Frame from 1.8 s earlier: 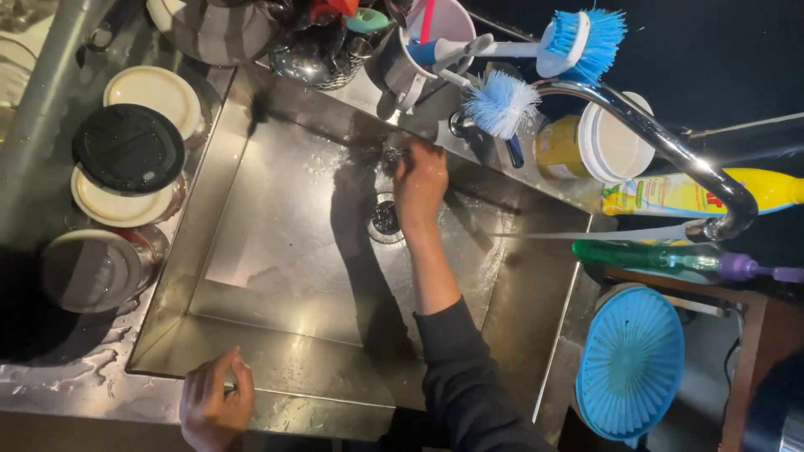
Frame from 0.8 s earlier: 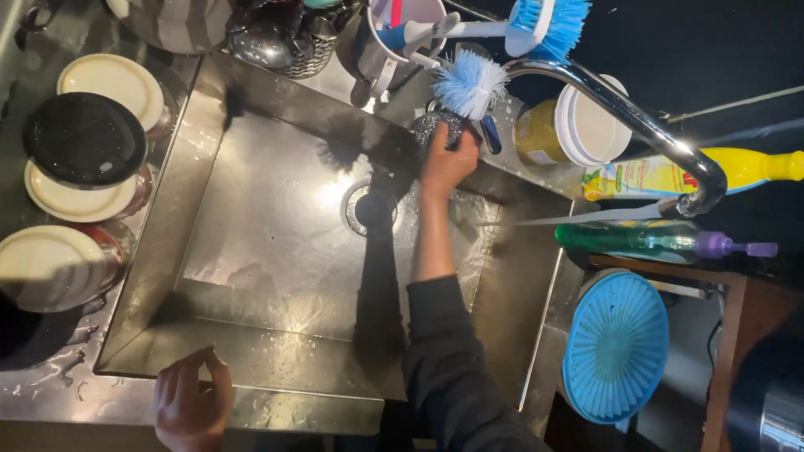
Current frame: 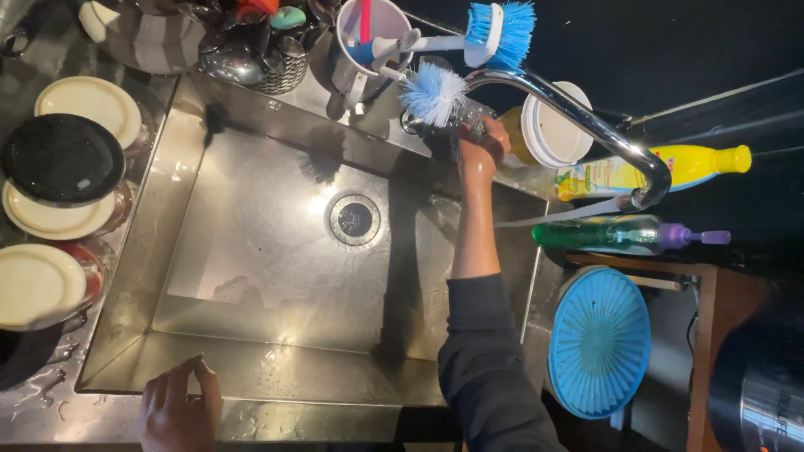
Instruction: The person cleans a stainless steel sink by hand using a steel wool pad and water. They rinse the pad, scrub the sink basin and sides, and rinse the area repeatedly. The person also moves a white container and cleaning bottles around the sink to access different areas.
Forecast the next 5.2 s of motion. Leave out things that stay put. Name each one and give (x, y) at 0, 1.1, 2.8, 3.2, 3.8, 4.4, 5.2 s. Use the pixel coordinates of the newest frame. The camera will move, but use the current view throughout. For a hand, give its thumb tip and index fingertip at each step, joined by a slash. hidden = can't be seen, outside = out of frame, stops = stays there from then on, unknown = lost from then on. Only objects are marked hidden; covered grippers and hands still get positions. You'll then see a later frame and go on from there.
steel wool pad: (469, 123) (468, 154) hidden hidden (453, 219) (451, 126) (446, 120)
left hand: (192, 361)/(201, 358) (193, 366)/(191, 358) (194, 358)/(193, 352) (194, 359)/(195, 351) (177, 353)/(174, 343) (176, 359)/(180, 347) (178, 361)/(182, 351)
right hand: (465, 126)/(477, 117) (466, 162)/(472, 151) unknown

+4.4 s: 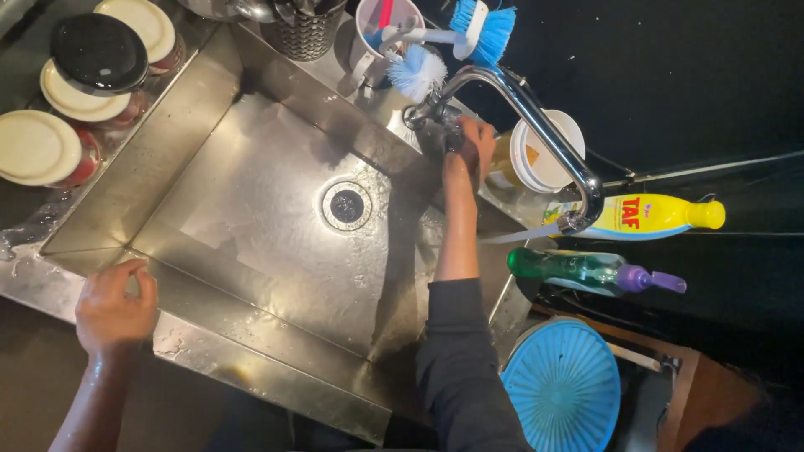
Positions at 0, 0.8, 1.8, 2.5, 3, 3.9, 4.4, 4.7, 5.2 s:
steel wool pad: (450, 136) (448, 132) (432, 146) (463, 242) (420, 214) (370, 74) (452, 235) (474, 237) (464, 411)
left hand: (133, 270)/(141, 261) (134, 271)/(142, 264) (139, 267)/(145, 261) (136, 269)/(144, 262) (345, 102)/(331, 72) (358, 84)/(362, 81) (318, 189)/(319, 172) (330, 241)/(335, 226) (252, 276)/(259, 263)
right hand: (472, 161)/(461, 125) (458, 143)/(456, 131) (428, 161)/(442, 135) (473, 238)/(472, 225) (429, 213)/(441, 204) (376, 108)/(388, 81) (456, 233)/(465, 238) (475, 253)/(471, 231) (461, 438)/(465, 408)

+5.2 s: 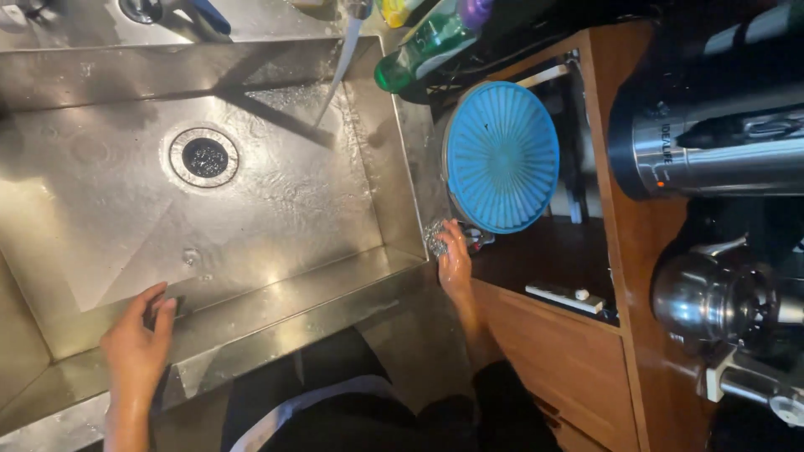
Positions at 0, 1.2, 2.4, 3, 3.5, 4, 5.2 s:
steel wool pad: (437, 237) (122, 399) (331, 123) (301, 173) (309, 170) (309, 170) (308, 127)
white tub with sponge: outside outside outside outside outside (184, 198) (60, 252)
left hand: (169, 303)/(165, 288) outside (156, 354)/(165, 330) outside outside (151, 223)/(125, 181) (43, 298)/outside
right hand: (447, 256)/(434, 236) (154, 393)/(121, 381) (346, 119)/(342, 95) (299, 157)/(297, 156) (335, 62)/(337, 100) (261, 39)/(274, 9) (314, 114)/(340, 116)

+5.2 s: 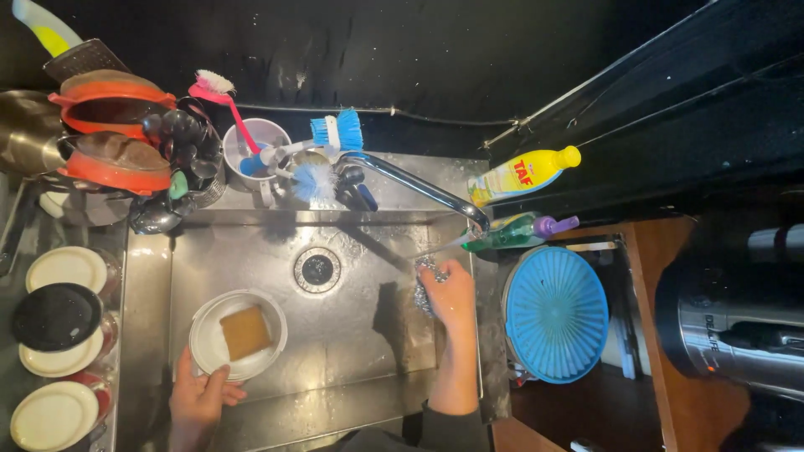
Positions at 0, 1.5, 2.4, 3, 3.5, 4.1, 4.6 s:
steel wool pad: (427, 284) (415, 159) (405, 252) (399, 306) stops
white tub with sponge: (239, 335) (226, 346) (375, 238) (422, 174) stops
green soap bottle with purple pump: (513, 232) (513, 232) (513, 232) (511, 231) (462, 277) (373, 285) (373, 301)
chrome faucet spout: (417, 185) (417, 185) (417, 185) (417, 185) (445, 192) (368, 225) (360, 233)
left hand: (224, 369)/(193, 341) (206, 377)/(178, 348) (353, 260)/(329, 223) (430, 190)/(399, 166) (473, 220)/(473, 212) (396, 312)/(390, 301) (371, 315)/(377, 295)
right hand: (425, 268)/(440, 269) (409, 165)/(414, 165) (382, 285)/(377, 282) (472, 238)/(530, 249) (427, 267)/(464, 269) (351, 297)/(377, 269) (437, 256)/(451, 261)

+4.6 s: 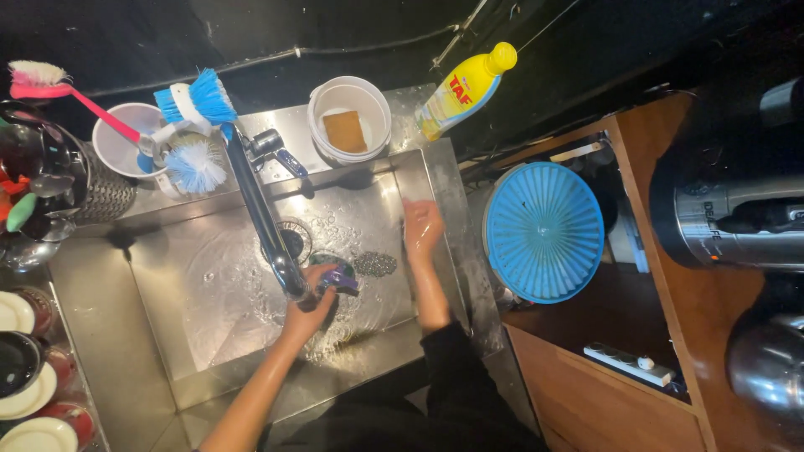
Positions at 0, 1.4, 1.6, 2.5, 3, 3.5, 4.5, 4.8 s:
green soap bottle with purple pump: (328, 276) (308, 311) (308, 311) (308, 311) (308, 311) (308, 311) (298, 309) (305, 306)
yellow TAF bottle: (464, 90) (268, 278) (268, 282) (265, 305) (271, 315) (281, 312) (355, 260) (441, 162)
left hand: (332, 290)/(334, 268) (284, 280)/(272, 264) (287, 283)/(272, 268) (283, 312)/(262, 292) (286, 316)/(266, 298) (295, 317)/(280, 294) (314, 322)/(272, 284) (308, 337)/(280, 293)
right hand: (400, 208)/(416, 210) (416, 215)/(438, 201) (431, 164)/(463, 148) (293, 275)/(287, 269) (370, 228)/(372, 220) (388, 132)/(393, 97) (337, 283)/(353, 270) (422, 163)/(448, 154)

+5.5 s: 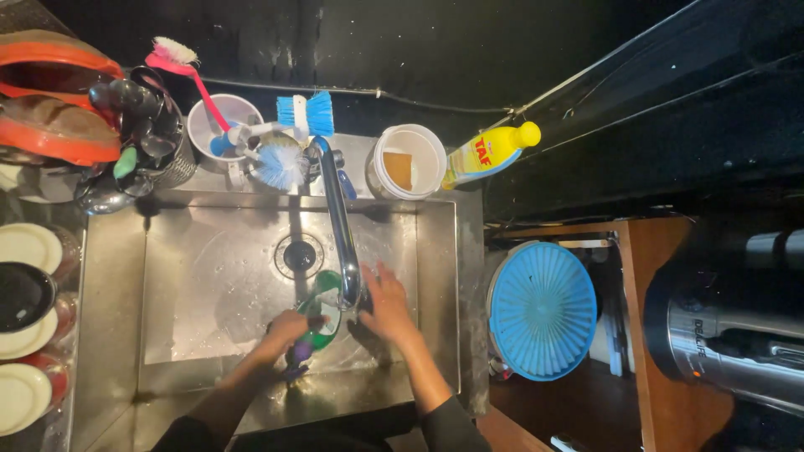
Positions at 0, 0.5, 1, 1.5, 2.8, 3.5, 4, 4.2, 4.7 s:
steel wool pad: (375, 301) (375, 301) (375, 301) (375, 301) (324, 266) (291, 274) (289, 278) (305, 274) (316, 274)
green soap bottle with purple pump: (319, 316) (426, 302) (506, 206) stops
white mug holding brushes: (225, 128) (225, 128) (225, 128) (227, 127) (250, 225) (251, 251) (227, 255) (232, 270) (247, 285)
left hand: (314, 329)/(303, 329) (378, 296)/(378, 275) (276, 238)/(286, 241) (234, 165)/(240, 167) (263, 250)/(227, 237) (263, 271)/(226, 272) (248, 273)/(240, 266) (245, 290)/(242, 279) (249, 307)/(244, 293)
right hand: (371, 310)/(370, 270) (405, 307)/(434, 296) (484, 201)/(520, 204) (457, 251)/(486, 255) (322, 255)/(335, 242) (286, 261)/(288, 246) (300, 268)/(290, 253) (307, 272)/(296, 261) (293, 279)/(290, 271)

